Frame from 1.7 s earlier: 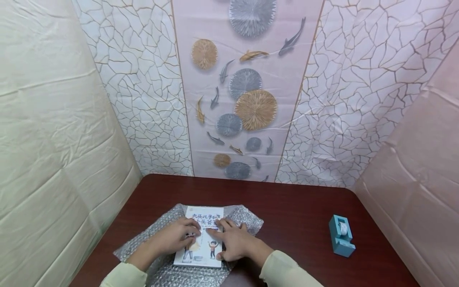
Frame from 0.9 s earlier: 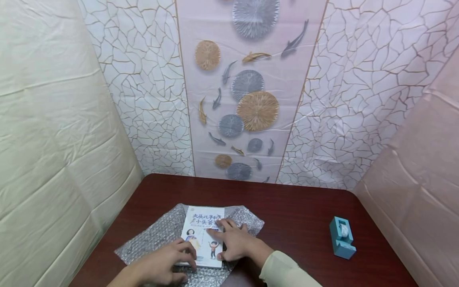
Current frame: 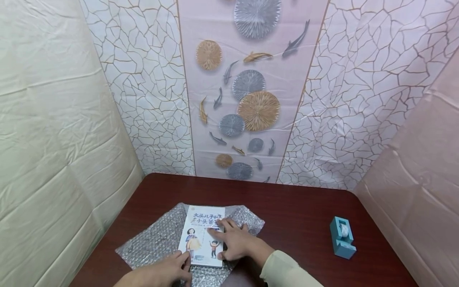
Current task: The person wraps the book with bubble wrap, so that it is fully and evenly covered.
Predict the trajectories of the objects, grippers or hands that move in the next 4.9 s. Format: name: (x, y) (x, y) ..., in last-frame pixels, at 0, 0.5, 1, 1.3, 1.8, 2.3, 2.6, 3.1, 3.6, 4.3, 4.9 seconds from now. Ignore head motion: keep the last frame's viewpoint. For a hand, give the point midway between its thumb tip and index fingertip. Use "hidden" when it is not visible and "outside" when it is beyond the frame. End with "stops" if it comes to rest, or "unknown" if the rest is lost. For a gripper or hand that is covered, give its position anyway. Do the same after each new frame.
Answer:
left hand: outside outside outside (193, 280) (205, 259) (205, 241) (206, 232) (208, 229) (209, 228) (208, 230) (208, 232)

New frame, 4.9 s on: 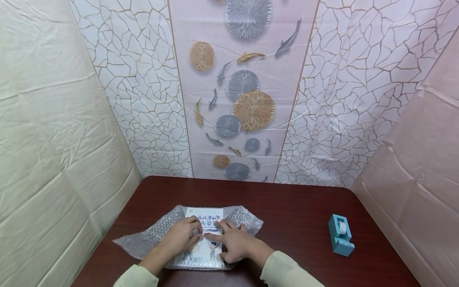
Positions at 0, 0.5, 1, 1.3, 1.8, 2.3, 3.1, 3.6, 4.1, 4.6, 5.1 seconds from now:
clear bubble wrap sheet: (192, 239) (193, 240) (193, 240) (193, 240) (192, 239) (192, 239) (192, 239) (193, 239) (197, 239) (202, 238) (206, 238)
left hand: (207, 234) (202, 234) (198, 238) (198, 237) (193, 227) (187, 225) (169, 222) (148, 228) (154, 220) (170, 216) (185, 219)

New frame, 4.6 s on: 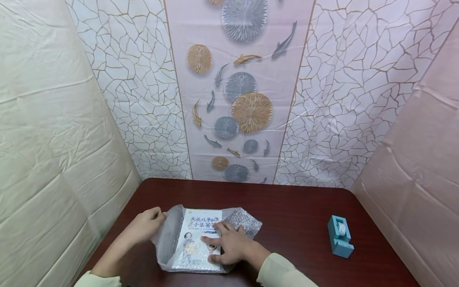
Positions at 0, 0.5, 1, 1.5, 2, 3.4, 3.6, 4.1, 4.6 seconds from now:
left hand: (168, 217) (183, 220) (193, 222) (200, 225) (205, 229) (213, 254) (214, 255) (216, 253) (219, 244)

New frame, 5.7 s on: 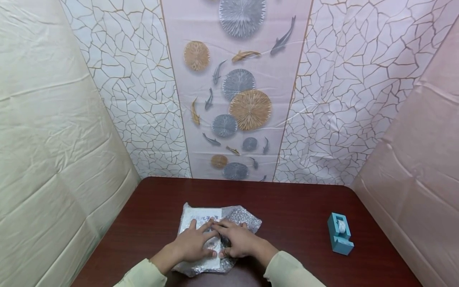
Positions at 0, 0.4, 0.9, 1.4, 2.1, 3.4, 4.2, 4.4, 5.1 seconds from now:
clear bubble wrap sheet: (208, 238) (208, 239) (210, 239) (211, 238) (211, 238) (203, 239) (201, 239) stops
left hand: (224, 242) (224, 242) (224, 244) (223, 245) (223, 245) (223, 244) (218, 239) (218, 240) (211, 230)
right hand: (219, 238) (221, 238) (239, 221) (258, 222) (260, 218) (237, 209) (230, 212) (228, 214) (219, 218)

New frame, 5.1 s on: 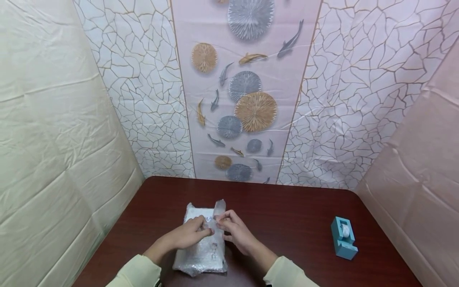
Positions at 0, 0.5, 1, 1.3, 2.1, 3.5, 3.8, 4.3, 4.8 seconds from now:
left hand: (215, 230) (210, 220) (208, 218) (206, 219) (205, 218) (204, 213) (205, 215) (222, 220) (221, 224)
right hand: (223, 219) (221, 228) (222, 230) (223, 227) (221, 227) (216, 232) stops

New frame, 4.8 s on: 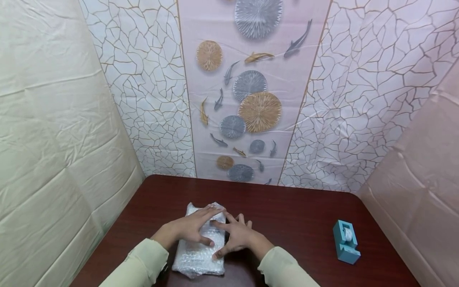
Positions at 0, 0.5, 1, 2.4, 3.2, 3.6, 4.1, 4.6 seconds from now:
right hand: (217, 236) (217, 236) (220, 235) (276, 237) (312, 240) (328, 239) (347, 240) (353, 246)

